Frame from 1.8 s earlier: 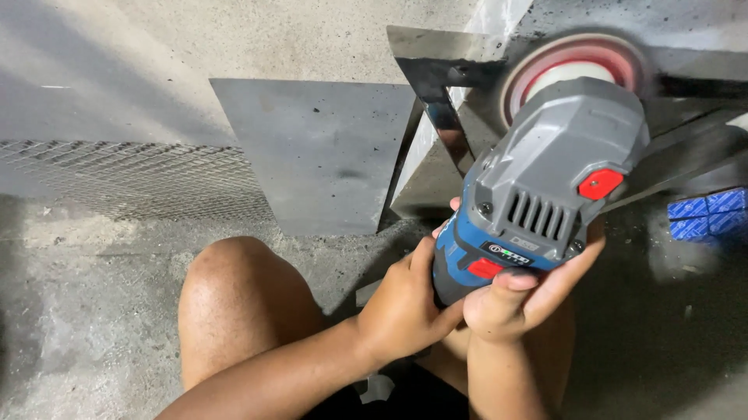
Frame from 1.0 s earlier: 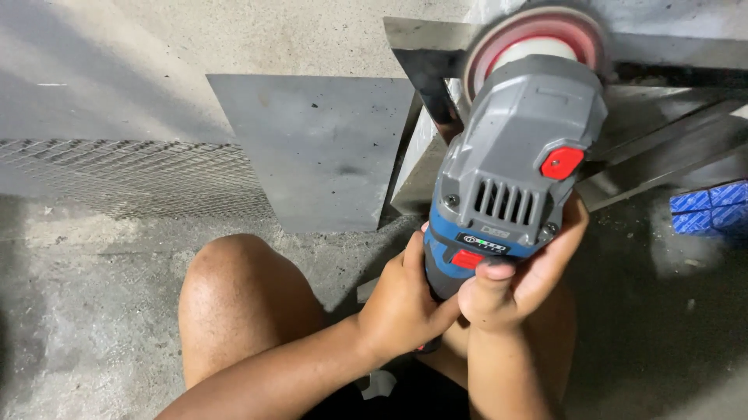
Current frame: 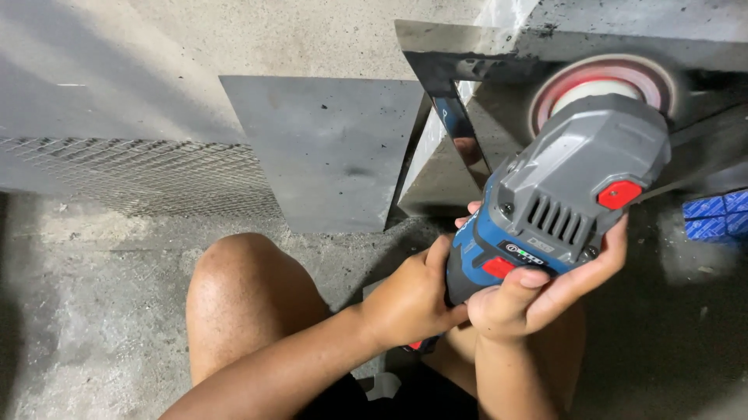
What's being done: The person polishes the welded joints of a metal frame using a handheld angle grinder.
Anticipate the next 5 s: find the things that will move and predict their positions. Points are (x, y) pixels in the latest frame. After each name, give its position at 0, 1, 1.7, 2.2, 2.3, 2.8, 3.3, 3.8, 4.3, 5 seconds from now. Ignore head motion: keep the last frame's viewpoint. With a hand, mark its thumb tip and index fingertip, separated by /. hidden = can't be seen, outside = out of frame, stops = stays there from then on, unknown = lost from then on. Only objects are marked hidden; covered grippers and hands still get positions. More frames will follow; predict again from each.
gray and blue angle grinder: (563, 189) (563, 198) (566, 181) (555, 178) (557, 180) (542, 177) (524, 174) (536, 171) (509, 168) (512, 166)
left hand: (466, 310)/(454, 252) (467, 297)/(460, 243) (478, 307)/(475, 236) (468, 299)/(462, 240) (468, 300)/(462, 236) (473, 293)/(461, 229) (471, 288)/(460, 227) (469, 288)/(461, 226) (467, 282)/(456, 232) (468, 278)/(458, 232)
right hand: (538, 266)/(615, 208) (461, 244)/(617, 218) (476, 240)/(647, 188) (464, 233)/(624, 184) (466, 232)/(625, 185) (461, 234)/(614, 177) (449, 235)/(601, 173) (451, 228)/(608, 175) (433, 232)/(578, 167) (436, 231)/(580, 170)

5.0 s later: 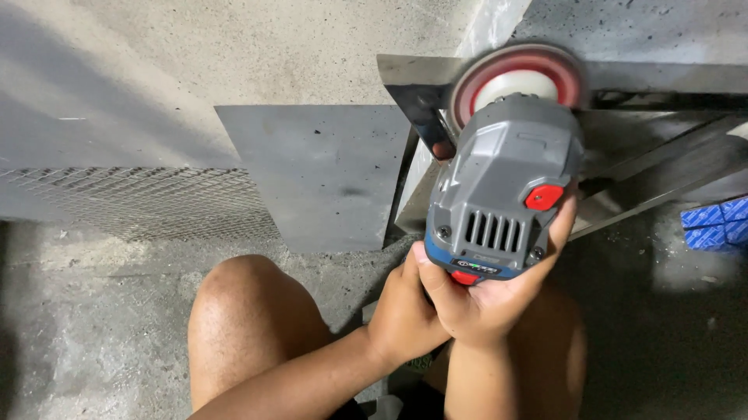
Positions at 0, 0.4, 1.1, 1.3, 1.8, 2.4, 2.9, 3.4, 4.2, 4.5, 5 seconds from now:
gray and blue angle grinder: (500, 190) (529, 192) (516, 188) (542, 187) (522, 192) (533, 191) (533, 188) (551, 198) (529, 189) (507, 187) (529, 190)
right hand: (428, 256)/(563, 195) (444, 243)/(590, 201) (435, 245)/(575, 189) (456, 239)/(598, 204) (441, 246)/(584, 198) (449, 241)/(589, 208) (450, 242)/(587, 209) (466, 237)/(603, 220) (447, 242)/(585, 201) (430, 252)/(559, 196) (446, 240)/(584, 201)

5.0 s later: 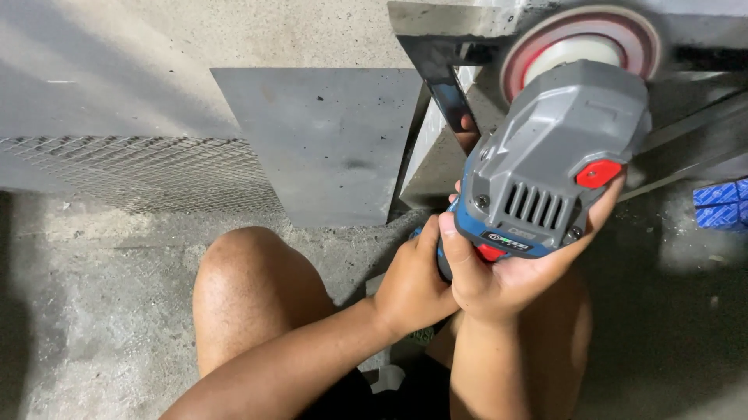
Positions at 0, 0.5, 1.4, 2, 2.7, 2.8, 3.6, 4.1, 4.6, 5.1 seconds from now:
gray and blue angle grinder: (547, 165) (565, 167) (595, 190) (557, 168) (555, 163) (543, 162) (545, 162) (535, 159) (556, 162) (560, 159)
right hand: (457, 218)/(610, 176) (472, 212)/(622, 181) (489, 214)/(646, 211) (462, 214)/(614, 190) (461, 213)/(615, 181) (453, 218)/(607, 178) (455, 216)/(605, 173) (448, 218)/(596, 171) (460, 212)/(616, 180) (464, 211)/(623, 176)

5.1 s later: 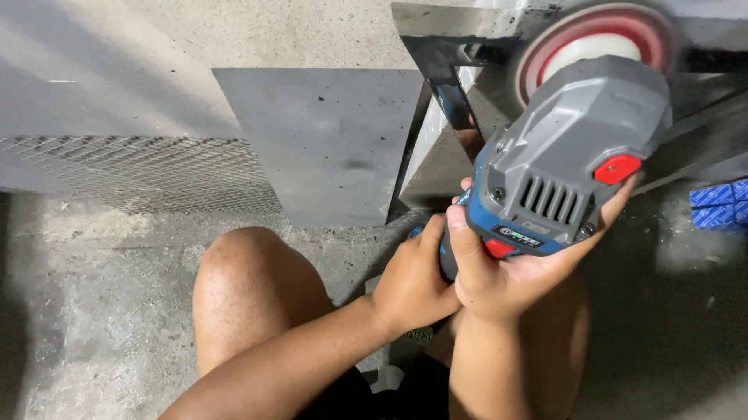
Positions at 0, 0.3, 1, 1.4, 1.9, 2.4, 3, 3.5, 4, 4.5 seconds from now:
gray and blue angle grinder: (562, 159) (535, 158) (571, 170) (554, 164) (596, 177) (576, 167) (552, 162) (579, 163) (555, 159) (564, 159)
right hand: (465, 211)/(625, 176) (447, 217)/(600, 166) (476, 208)/(628, 190) (461, 217)/(610, 176) (491, 214)/(630, 197) (480, 209)/(621, 186) (461, 213)/(602, 177) (480, 203)/(623, 185) (462, 211)/(610, 179) (468, 206)/(602, 185)

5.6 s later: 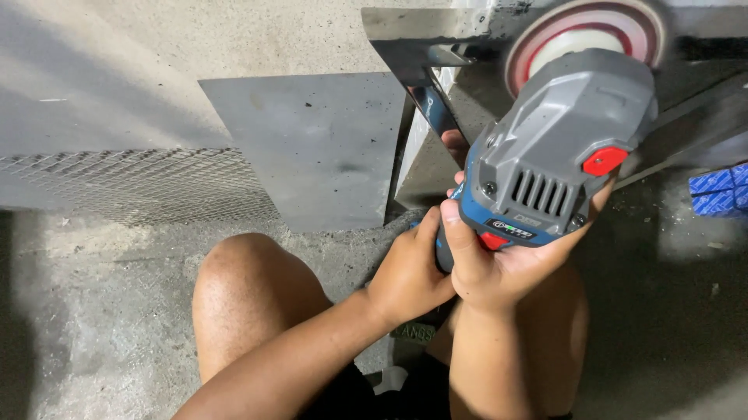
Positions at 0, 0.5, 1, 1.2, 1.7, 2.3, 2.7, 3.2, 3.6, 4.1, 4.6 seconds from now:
gray and blue angle grinder: (553, 152) (561, 145) (559, 144) (548, 144) (546, 145) (573, 167) (559, 160) (571, 153) (561, 148) (578, 153) (558, 148)
right hand: (457, 202)/(594, 164) (461, 198)/(609, 165) (460, 197)/(611, 166) (452, 200)/(598, 156) (451, 200)/(596, 157) (475, 208)/(613, 190) (468, 203)/(607, 177) (472, 203)/(607, 171) (465, 204)/(596, 166) (478, 203)/(621, 173) (460, 208)/(603, 165)

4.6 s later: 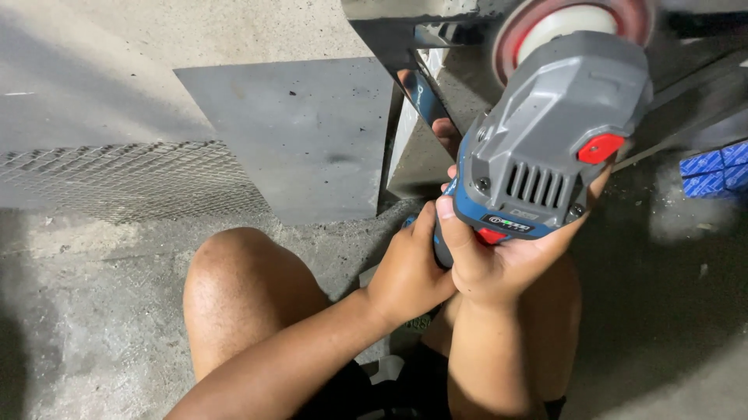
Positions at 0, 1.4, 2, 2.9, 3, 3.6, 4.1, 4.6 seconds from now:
gray and blue angle grinder: (549, 139) (561, 138) (555, 134) (541, 128) (555, 128) (556, 124) (546, 141) (565, 139)
right hand: (451, 203)/(595, 156) (462, 191)/(603, 157) (456, 192)/(599, 156) (445, 195)/(590, 144) (453, 191)/(599, 150) (453, 188)/(601, 152) (447, 211)/(582, 156) (463, 194)/(610, 160)

